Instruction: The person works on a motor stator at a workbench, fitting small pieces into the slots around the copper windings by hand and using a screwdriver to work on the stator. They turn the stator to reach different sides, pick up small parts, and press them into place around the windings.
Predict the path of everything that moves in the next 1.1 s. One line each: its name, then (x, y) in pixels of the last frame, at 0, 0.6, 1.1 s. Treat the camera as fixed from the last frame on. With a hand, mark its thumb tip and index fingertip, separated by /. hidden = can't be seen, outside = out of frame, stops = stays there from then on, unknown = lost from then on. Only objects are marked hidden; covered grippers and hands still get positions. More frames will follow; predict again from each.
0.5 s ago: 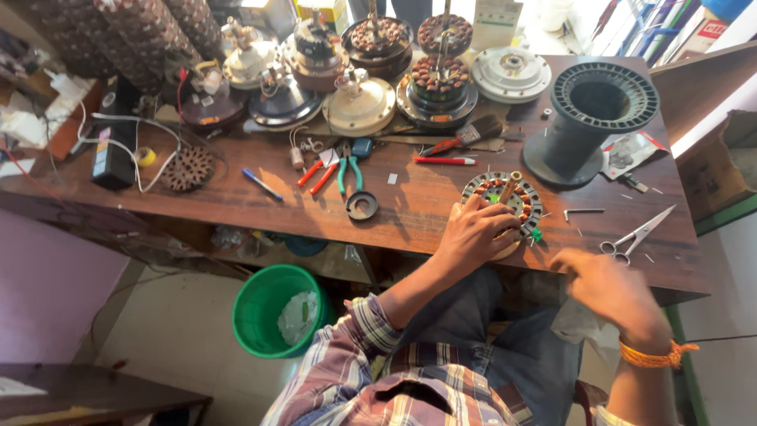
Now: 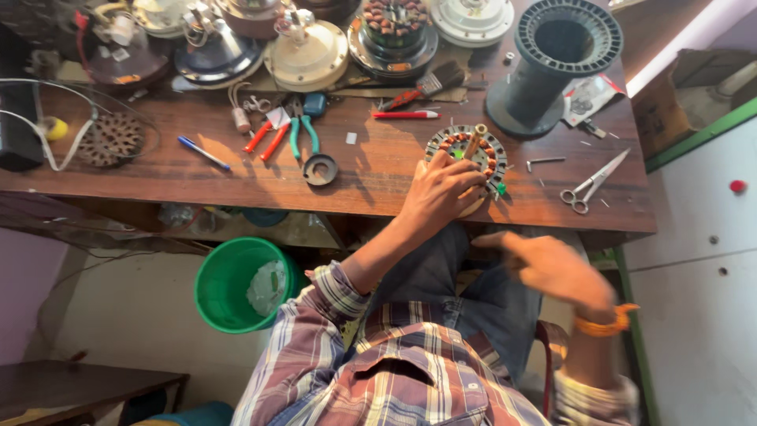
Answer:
translucent plastic sheet: (568, 245) (568, 245) (541, 275)
right hand: (518, 269)/(479, 230) (512, 237)/(478, 193) (570, 250)/(565, 201)

